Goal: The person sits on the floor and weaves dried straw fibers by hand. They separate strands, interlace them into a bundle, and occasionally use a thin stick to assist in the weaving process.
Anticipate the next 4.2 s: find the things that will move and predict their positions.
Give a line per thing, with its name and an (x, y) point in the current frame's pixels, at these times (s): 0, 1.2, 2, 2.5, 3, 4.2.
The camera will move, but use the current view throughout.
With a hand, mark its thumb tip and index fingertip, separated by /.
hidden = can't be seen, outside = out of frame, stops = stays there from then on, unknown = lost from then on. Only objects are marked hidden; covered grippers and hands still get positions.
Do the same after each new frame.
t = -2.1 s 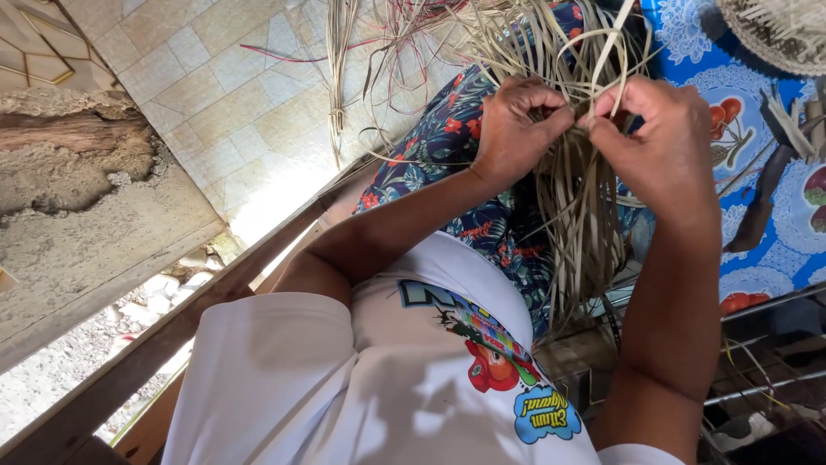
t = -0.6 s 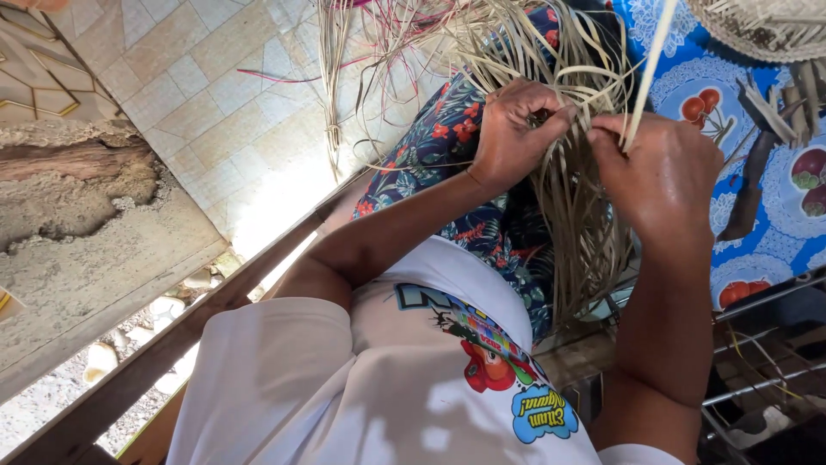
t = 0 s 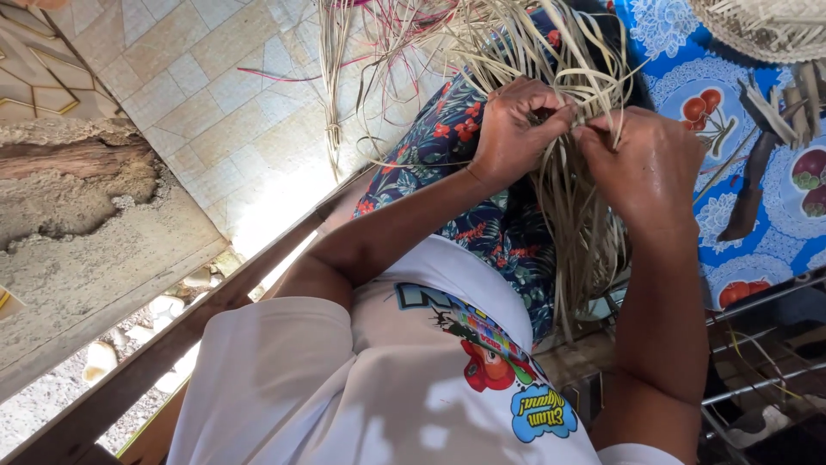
partly woven straw bundle: (573, 139) (577, 128) (573, 129) (578, 131) (570, 125) (576, 119)
left hand: (573, 104)/(567, 124) (572, 93)/(561, 118) (565, 91)/(566, 108) (570, 89)/(565, 114) (570, 95)/(564, 116) (577, 81)/(568, 102)
right hand: (585, 128)/(587, 130) (577, 72)/(575, 75) (590, 113)/(585, 115) (590, 118)/(588, 112) (592, 103)/(596, 104) (599, 36)/(614, 51)

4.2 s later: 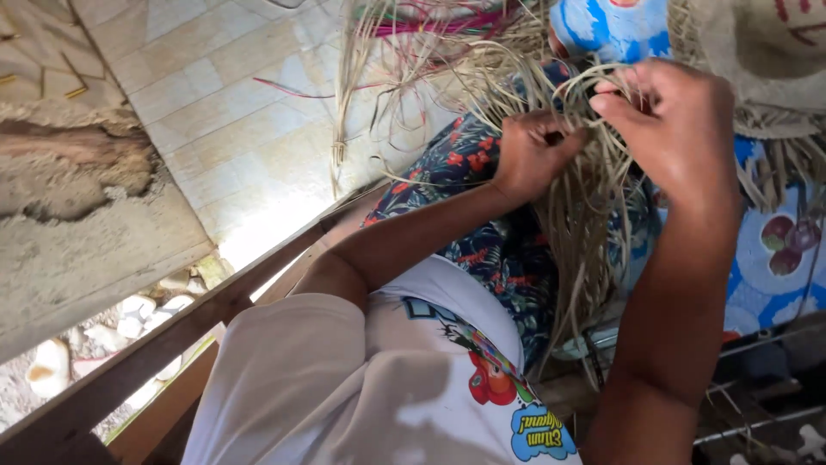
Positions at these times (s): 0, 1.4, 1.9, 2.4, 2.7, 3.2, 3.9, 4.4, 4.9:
partly woven straw bundle: (583, 161) (577, 161) (593, 164) (583, 164) (586, 163) (600, 164) (591, 154) (597, 155) (583, 159)
left hand: (586, 129)/(576, 146) (583, 123)/(555, 145) (594, 122)/(569, 147) (596, 121)/(585, 136) (594, 116)/(589, 139) (603, 122)/(587, 147) (584, 112)/(576, 128) (591, 109)/(568, 143) (581, 118)/(551, 147)
right hand: (610, 93)/(623, 107) (586, 106)/(602, 106) (612, 138)/(624, 144) (601, 139)/(612, 167) (615, 139)/(604, 157) (617, 80)/(622, 95) (611, 107)/(607, 120) (615, 120)/(617, 126) (603, 121)/(608, 124)

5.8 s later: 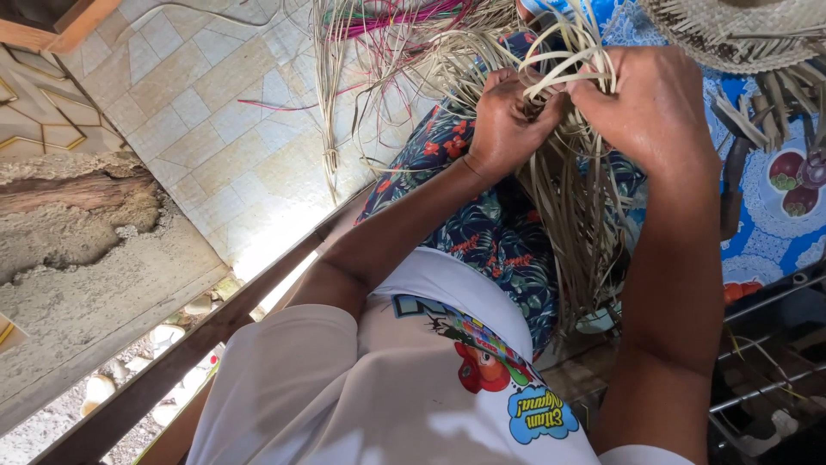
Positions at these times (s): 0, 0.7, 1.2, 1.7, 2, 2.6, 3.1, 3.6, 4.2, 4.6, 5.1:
partly woven straw bundle: (565, 132) (566, 125) (549, 125) (555, 142) (565, 146) (538, 140) (536, 131) (533, 117) (537, 115) (547, 110) (546, 128)
left hand: (562, 96)/(549, 106) (554, 78)/(540, 101) (546, 76)/(528, 103) (526, 84)/(534, 100) (537, 95)/(540, 110) (528, 107)/(530, 109) (394, 38)/(422, 55) (510, 155)/(507, 163) (519, 114)/(522, 105) (528, 114)/(537, 118) (514, 106)/(515, 121)
right hand: (575, 82)/(583, 88) (567, 65)/(592, 48) (565, 74)/(586, 91) (661, 241)/(664, 248) (663, 364)/(670, 383) (540, 162)/(572, 174) (532, 150)/(575, 177) (514, 135)/(532, 121) (525, 131)/(533, 133) (553, 105)/(557, 112) (789, 211)/(780, 198)

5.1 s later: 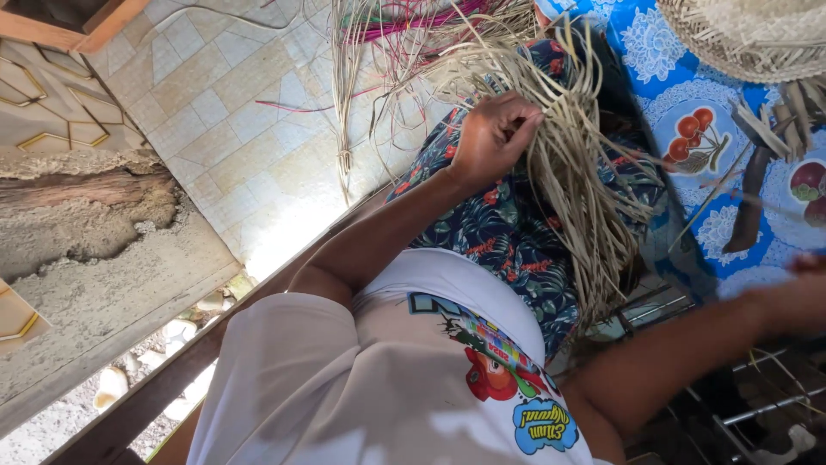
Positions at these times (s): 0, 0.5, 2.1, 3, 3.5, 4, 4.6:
partly woven straw bundle: (565, 136) (565, 137) (569, 114) (587, 133) stops
small dark knife: (750, 200) (750, 200) hidden hidden hidden (717, 203) (564, 88)
single straw strip: hidden hidden hidden hidden (348, 116) (426, 126) (495, 115)
left hand: (536, 113)/(536, 128) (537, 123)/(538, 124) (361, 102)/(363, 111) (389, 167)/(388, 165) (324, 79)/(331, 94) (423, 88)/(433, 105) (485, 158)/(493, 152)
right hand: (812, 224)/(803, 210) (615, 169)/(710, 118) (578, 198)/(590, 141) unknown

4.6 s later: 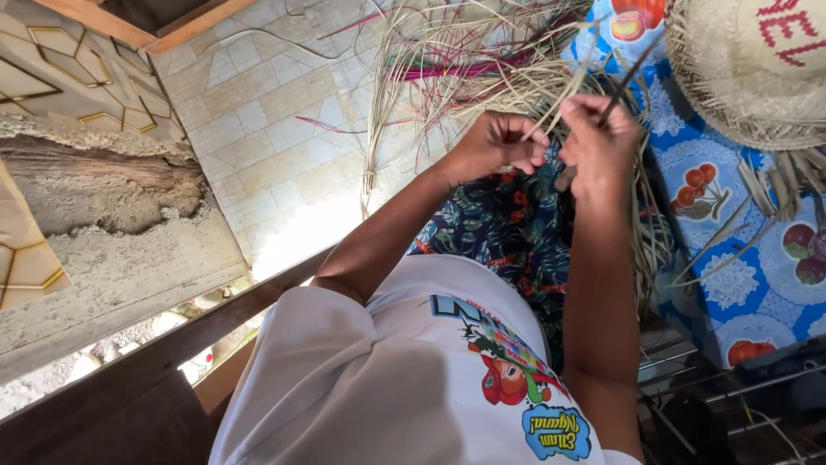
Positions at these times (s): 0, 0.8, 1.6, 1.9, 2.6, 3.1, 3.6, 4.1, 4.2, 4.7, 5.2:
small dark knife: (619, 90) (551, 102) (558, 111) (528, 145) (640, 203) (620, 218) (578, 229) (607, 243) (613, 246) (642, 259) (672, 243)
single straw strip: (552, 114) (533, 127) (541, 140) (532, 123) (640, 171) (625, 189) (585, 198) (632, 230) (638, 203) (653, 234) (645, 246)
left hand: (542, 146)/(549, 142) (543, 123)/(543, 125) (549, 141)/(549, 133) (493, 119)/(493, 116) (390, 245)/(385, 240) (419, 225)/(401, 235) (599, 115)/(578, 134) (568, 173)/(567, 178) (574, 162)/(577, 169) (643, 225)/(645, 230) (622, 232)/(623, 236)
right hand: (567, 101)/(574, 99) (562, 108)/(544, 158) (563, 117)/(549, 166) (533, 153)/(542, 205) (649, 208)/(652, 261) (627, 222)/(631, 275) (581, 247)/(602, 285) (790, 423)/(775, 422) (784, 418)/(758, 402) (623, 281)/(589, 285) (682, 265)/(621, 280)

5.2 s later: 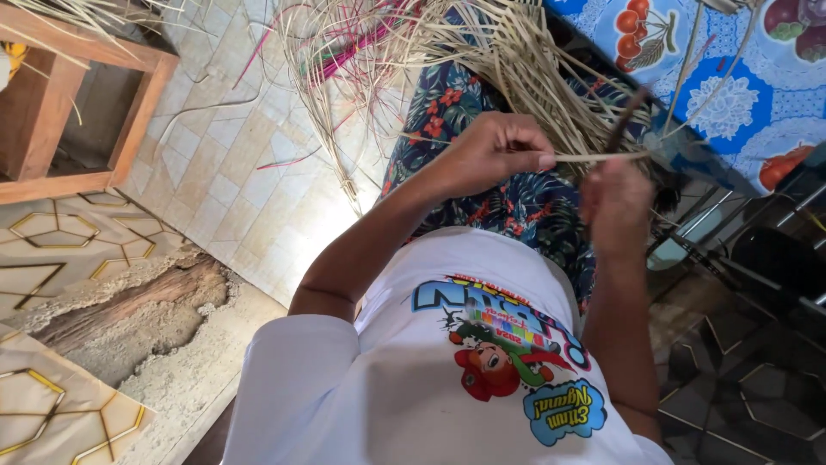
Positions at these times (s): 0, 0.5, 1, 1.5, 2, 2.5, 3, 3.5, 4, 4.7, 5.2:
small dark knife: (617, 136) (601, 167) (615, 220) (576, 208) (546, 199) (618, 128) (596, 138) (631, 219) hidden hidden (660, 165)
single straw strip: (587, 158) (567, 179) (531, 144) (519, 181) (454, 11) (545, 161) (551, 174) (505, 143) (522, 164) (548, 195) (570, 174)
left hand: (553, 161)/(556, 163) (561, 168)/(564, 173) (436, 76)/(446, 80) (257, 68)/(268, 66) (402, 77)/(407, 58) (498, 157)/(504, 158) (544, 167)/(552, 172) (379, 49)/(389, 56) (249, 53)/(264, 55) (545, 171)/(564, 171) (561, 189)/(562, 180)
right hand: (635, 156)/(589, 196) (599, 180)/(574, 228) (628, 206)/(596, 249) (668, 279)/(648, 294) (551, 212)/(548, 247) (595, 161)/(571, 206) (577, 173)/(550, 218) (617, 231)/(597, 263) (598, 263)/(612, 296) (607, 172)/(584, 189) (589, 163)/(584, 162)

